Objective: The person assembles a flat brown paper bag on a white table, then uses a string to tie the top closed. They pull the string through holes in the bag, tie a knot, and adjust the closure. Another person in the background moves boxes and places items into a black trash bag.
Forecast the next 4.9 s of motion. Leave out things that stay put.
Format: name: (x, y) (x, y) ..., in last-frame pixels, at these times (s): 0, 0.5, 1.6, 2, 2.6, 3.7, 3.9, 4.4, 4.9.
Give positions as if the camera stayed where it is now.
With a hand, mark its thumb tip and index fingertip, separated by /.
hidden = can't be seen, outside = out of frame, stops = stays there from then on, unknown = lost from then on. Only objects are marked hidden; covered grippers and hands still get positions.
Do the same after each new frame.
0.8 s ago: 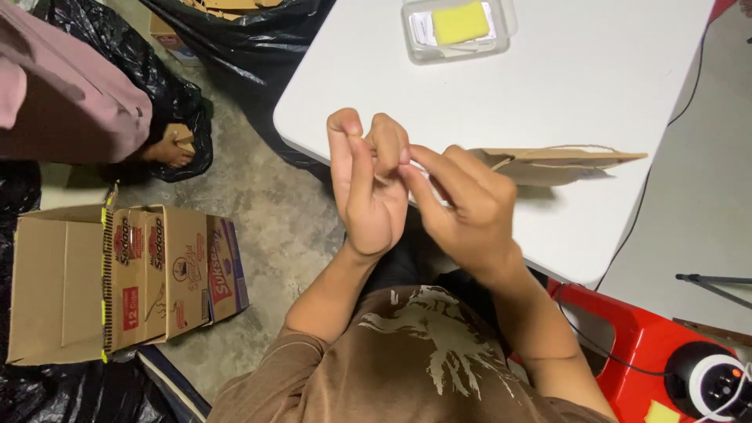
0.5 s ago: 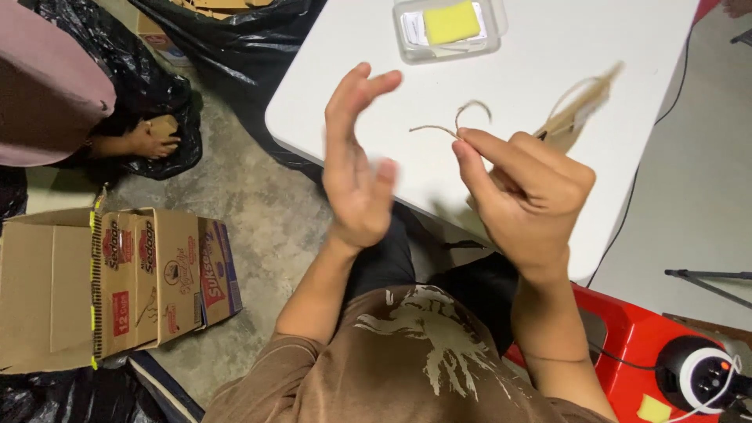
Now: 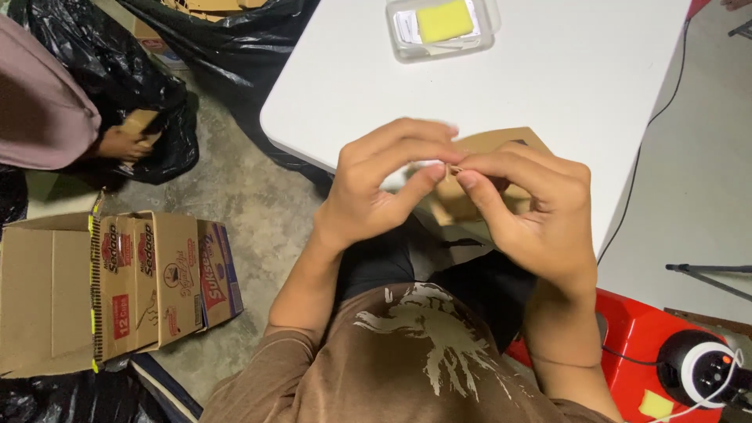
brown paper bag: (493, 165) (494, 138) (524, 147) (525, 147) (529, 140) (533, 143) (534, 144) (527, 149) (527, 150)
thin twine string: (454, 169) (457, 165) (468, 168) (469, 171) (460, 174) hidden hidden hidden (494, 205)
left hand: (445, 169)/(458, 157) (454, 170)/(477, 154) (452, 181)/(464, 178) (451, 180)/(459, 181) (441, 173)/(446, 195) (484, 195)/(484, 199) (483, 205)/(488, 176) (478, 214)/(491, 201) (480, 215)/(491, 198)
right hand: (463, 169)/(456, 175) (462, 173)/(460, 167) (472, 172)/(476, 176) (494, 169)/(487, 184) (478, 177)/(472, 174) (489, 194)/(486, 194) (490, 201)/(484, 203) (491, 212)/(499, 211) (498, 198)/(508, 219)

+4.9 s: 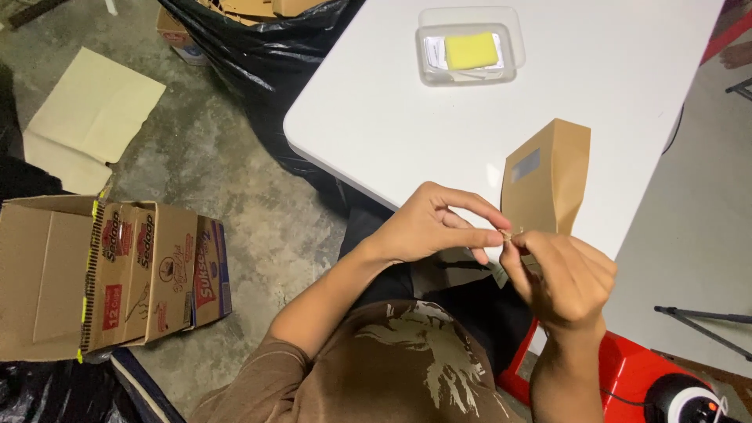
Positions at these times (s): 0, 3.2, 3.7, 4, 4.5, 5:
brown paper bag: hidden outside outside (622, 1) (585, 63) (564, 150)
left hand: (497, 244)/(507, 228) (400, 135)/(403, 140) (390, 141)/(401, 142) (393, 138)/(397, 143) (469, 170)/(455, 122) (511, 177)/(519, 158)
right hand: (513, 228)/(521, 250) outside unknown

